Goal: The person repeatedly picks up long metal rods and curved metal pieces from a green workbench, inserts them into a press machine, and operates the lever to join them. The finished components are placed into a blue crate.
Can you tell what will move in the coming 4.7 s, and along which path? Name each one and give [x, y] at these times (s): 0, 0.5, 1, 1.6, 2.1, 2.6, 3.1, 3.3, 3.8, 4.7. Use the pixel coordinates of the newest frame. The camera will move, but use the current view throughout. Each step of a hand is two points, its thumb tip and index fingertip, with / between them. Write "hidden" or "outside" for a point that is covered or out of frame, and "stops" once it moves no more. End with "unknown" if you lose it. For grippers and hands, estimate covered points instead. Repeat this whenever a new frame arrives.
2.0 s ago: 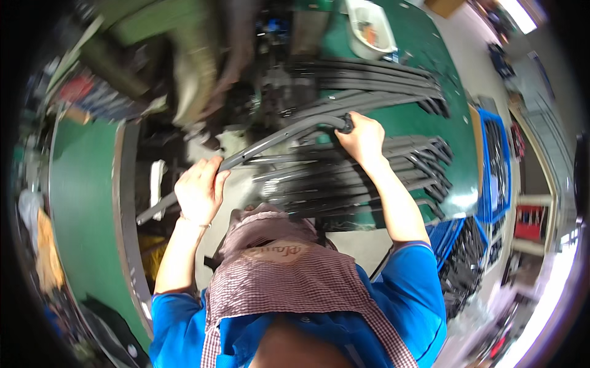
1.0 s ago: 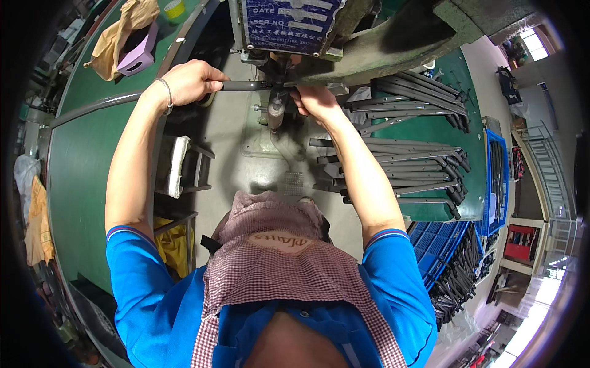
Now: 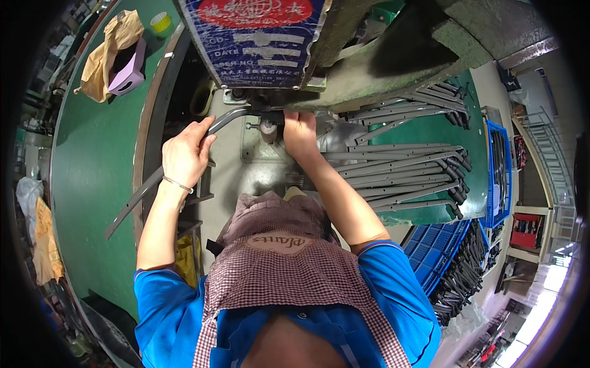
bent gray metal tube with black end fitting: [180, 156] [191, 153] [400, 165] hidden hidden hidden hidden hidden hidden hidden
bent gray metal tube with black end fitting: hidden hidden hidden [391, 104] [398, 124] [272, 167] [260, 166] [296, 162] [210, 180] [151, 118]
left hand: [213, 136]/[212, 117] [206, 139]/[206, 118] [375, 186]/[383, 173] [402, 193]/[413, 168] [395, 135]/[402, 117] [296, 172]/[294, 147] [274, 170]/[279, 151] [318, 166]/[329, 149] [236, 165]/[244, 142] [201, 107]/[205, 97]
right hand: [283, 102]/[285, 98] [269, 119]/[278, 115] [442, 179]/[449, 160] [459, 125]/[465, 119] [445, 135]/[454, 134] [348, 138]/[361, 133] [341, 142]/[348, 137] [378, 160]/[383, 155] [309, 143]/[309, 124] [288, 84]/[287, 101]

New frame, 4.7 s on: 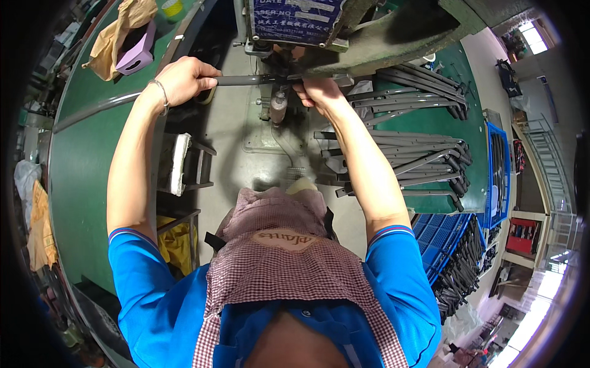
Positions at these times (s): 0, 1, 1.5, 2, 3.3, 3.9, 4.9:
bent gray metal tube with black end fitting: [161, 89] [167, 101] [166, 102] [185, 119] [396, 145] hidden hidden
bundle of bent gray metal tubes: [401, 166] [401, 166] [401, 166] [401, 166] [401, 166] [410, 158] [420, 188]
left hand: [213, 81]/[217, 73] [215, 90]/[216, 80] [212, 91]/[215, 81] [216, 107]/[218, 88] [373, 151]/[393, 136] [415, 152]/[414, 116] [425, 198]/[420, 192]
right hand: [299, 65]/[297, 81] [283, 87]/[286, 84] [284, 85]/[284, 82] [294, 82]/[290, 82] [428, 164]/[447, 152] [427, 195]/[421, 189] [436, 200]/[417, 176]

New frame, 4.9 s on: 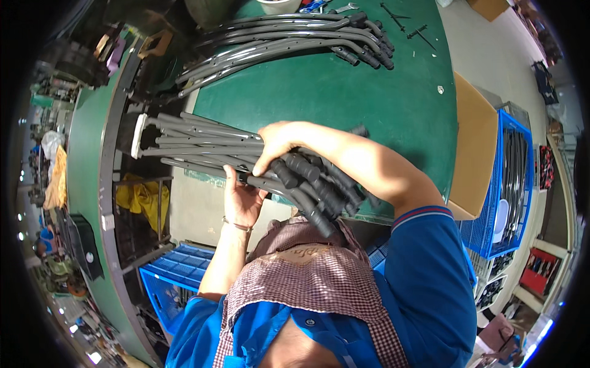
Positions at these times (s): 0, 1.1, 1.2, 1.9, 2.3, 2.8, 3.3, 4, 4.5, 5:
bundle of bent gray metal tubes: [263, 161] [507, 142] [502, 143] [422, 134] [425, 128] hidden hidden hidden hidden hidden
bent gray metal tube with black end fitting: hidden hidden hidden hidden hidden hidden [266, 27] [252, 35] [178, 155] [152, 153]
left hand: [224, 167]/[254, 165] [511, 141]/[507, 139] [507, 139]/[502, 141] [427, 134]/[417, 132] [465, 144]/[465, 129] [405, 173]/[411, 162] [284, 124]/[284, 116] [255, 77]/[242, 47] [184, 157]/[174, 149] [158, 154]/[149, 148]
right hand: [260, 177]/[267, 145] [506, 164]/[510, 135] [503, 155]/[505, 137] [421, 136]/[426, 136] [434, 142]/[434, 140] [406, 74]/[411, 62] [301, 34]/[313, 11] [308, 59]/[314, 48] [237, 153]/[245, 134] [213, 140]/[219, 136]

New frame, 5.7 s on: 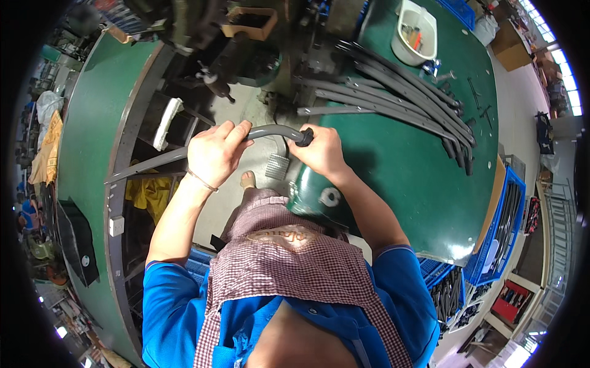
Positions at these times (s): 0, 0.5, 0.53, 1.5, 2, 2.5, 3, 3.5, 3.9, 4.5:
bent gray metal tube with black end fitting: [207, 147] [153, 108] [152, 107] [144, 55] [153, 86] [153, 86] [146, 86] [163, 119] [197, 122] [362, 161]
left hand: [249, 144]/[249, 124] [178, 95]/[178, 81] [177, 93]/[177, 79] [181, 54]/[182, 52] [177, 71]/[178, 60] [177, 70]/[178, 60] [173, 72]/[173, 61] [175, 109]/[183, 93] [225, 122]/[243, 108] [366, 169]/[373, 159]
right hand: [291, 145]/[301, 145] [230, 89]/[239, 86] [231, 84]/[239, 84] [243, 51]/[241, 59] [239, 61]/[245, 60] [237, 58]/[243, 59] [221, 64]/[229, 61] [235, 106]/[239, 98] [282, 122]/[292, 118] [448, 172]/[457, 163]

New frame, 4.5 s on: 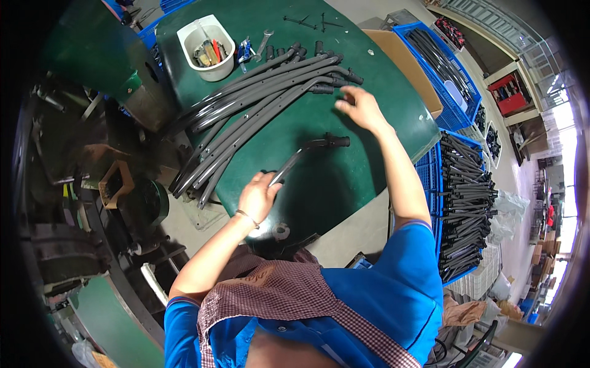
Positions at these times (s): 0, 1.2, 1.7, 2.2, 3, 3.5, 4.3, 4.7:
bent gray metal tube with black end fitting: [274, 180] [291, 194] stops
bent gray metal tube with black end fitting: hidden [168, 247] [114, 308] [91, 287] [114, 296] [115, 296] [219, 207] [288, 182]
left hand: [278, 188]/[275, 175] [177, 254]/[164, 243] [117, 281]/[109, 269] [107, 260]/[107, 251] [120, 271]/[111, 260] [121, 272]/[113, 261] [203, 241]/[197, 228] [277, 213]/[277, 191]
right hand: [339, 109]/[339, 93] [235, 177]/[237, 166] [135, 232]/[136, 228] [131, 218]/[140, 225] [134, 218]/[140, 209] [132, 222]/[140, 212] [300, 137]/[297, 143] [331, 98]/[326, 87]

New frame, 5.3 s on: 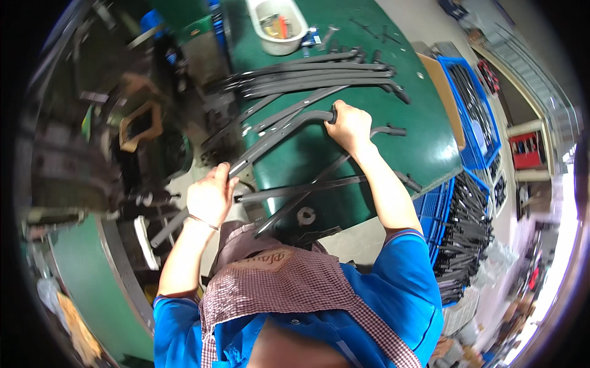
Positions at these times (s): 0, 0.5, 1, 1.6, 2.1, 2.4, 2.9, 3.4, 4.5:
bent gray metal tube with black end fitting: [238, 167] [127, 254] [93, 223] [99, 226] [110, 242] [111, 244] [111, 248] [110, 254] [352, 151]
bent gray metal tube with black end fitting: [318, 85] [318, 85] [318, 85] [318, 85] [318, 85] [318, 85] [318, 85] [318, 85] [317, 96]
left hand: [238, 181]/[228, 167] [132, 235]/[123, 217] [107, 211]/[109, 200] [112, 212]/[111, 198] [119, 224]/[112, 209] [120, 224]/[112, 210] [121, 224]/[113, 210] [121, 232]/[114, 217] [302, 156]/[311, 131]
right hand: [328, 118]/[337, 113] [166, 183]/[167, 175] [174, 150]/[165, 139] [156, 166]/[156, 160] [153, 172]/[155, 171] [153, 171]/[158, 169] [150, 177]/[152, 169] [148, 193]/[150, 183] [395, 100]/[401, 101]

